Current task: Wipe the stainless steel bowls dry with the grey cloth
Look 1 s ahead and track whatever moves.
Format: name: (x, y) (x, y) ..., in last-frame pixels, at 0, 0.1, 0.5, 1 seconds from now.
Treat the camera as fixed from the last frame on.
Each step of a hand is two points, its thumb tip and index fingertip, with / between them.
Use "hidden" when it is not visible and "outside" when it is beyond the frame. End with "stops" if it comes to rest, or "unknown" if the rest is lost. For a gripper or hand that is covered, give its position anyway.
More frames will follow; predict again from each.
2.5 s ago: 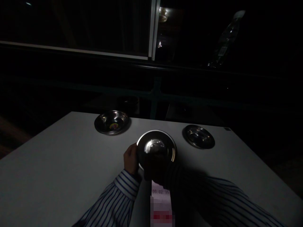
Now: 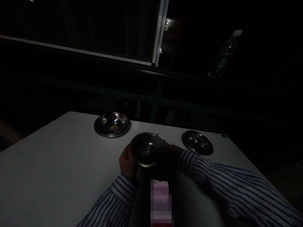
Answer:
stainless steel bowl: (146, 150) (146, 150) (151, 152) (153, 152)
grey cloth: hidden hidden (151, 139) (138, 139)
left hand: (131, 147)/(134, 143) (132, 147)/(134, 143) (139, 146)/(141, 142) (136, 147)/(140, 148)

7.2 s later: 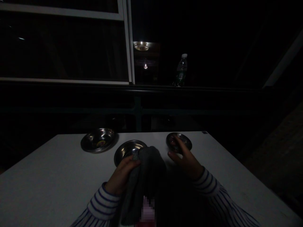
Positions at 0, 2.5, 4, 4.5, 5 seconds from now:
stainless steel bowl: (131, 155) (138, 152) hidden (139, 153) (135, 156)
grey cloth: (143, 175) (158, 150) hidden (144, 151) (144, 149)
left hand: (142, 161)/(147, 159) (133, 146)/(136, 149) unknown
right hand: (166, 154)/(170, 136) (161, 146)/(157, 138) unknown

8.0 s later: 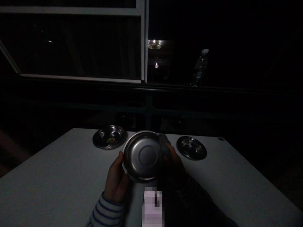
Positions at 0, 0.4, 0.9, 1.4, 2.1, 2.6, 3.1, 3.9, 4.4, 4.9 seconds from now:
stainless steel bowl: (144, 156) (148, 156) (148, 155) (153, 156) (147, 159) (148, 158) (147, 159) (143, 160) (142, 158) (144, 156)
grey cloth: (165, 148) (162, 150) (159, 153) (156, 155) (153, 142) (149, 150) (166, 150) (152, 154) (161, 157) (152, 149)
left hand: (125, 151)/(132, 147) (130, 154)/(137, 149) (133, 157)/(141, 151) (142, 155)/(147, 154) (137, 159)/(145, 160) (135, 157)/(140, 156) (128, 157)/(136, 153) (129, 159)/(133, 155) (123, 155)/(131, 149) (128, 158)/(134, 153)

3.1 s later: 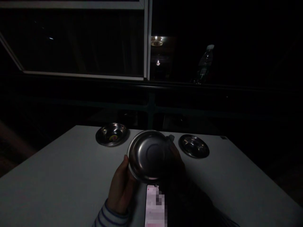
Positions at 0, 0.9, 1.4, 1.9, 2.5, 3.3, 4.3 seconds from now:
stainless steel bowl: (150, 156) (146, 157) (145, 155) (147, 154) (143, 148) (151, 154) hidden
grey cloth: (169, 148) (155, 151) (164, 155) (155, 146) (167, 150) (182, 154) (157, 160)
left hand: (131, 154)/(139, 150) (132, 156)/(136, 153) (126, 152)/(134, 146) (131, 155)/(137, 150) (132, 145)/(133, 145) (158, 171)/(160, 165) (156, 135)/(158, 140)
right hand: (168, 159)/(169, 141) (144, 175)/(139, 159) (151, 164)/(152, 149) (143, 168)/(137, 154) unknown

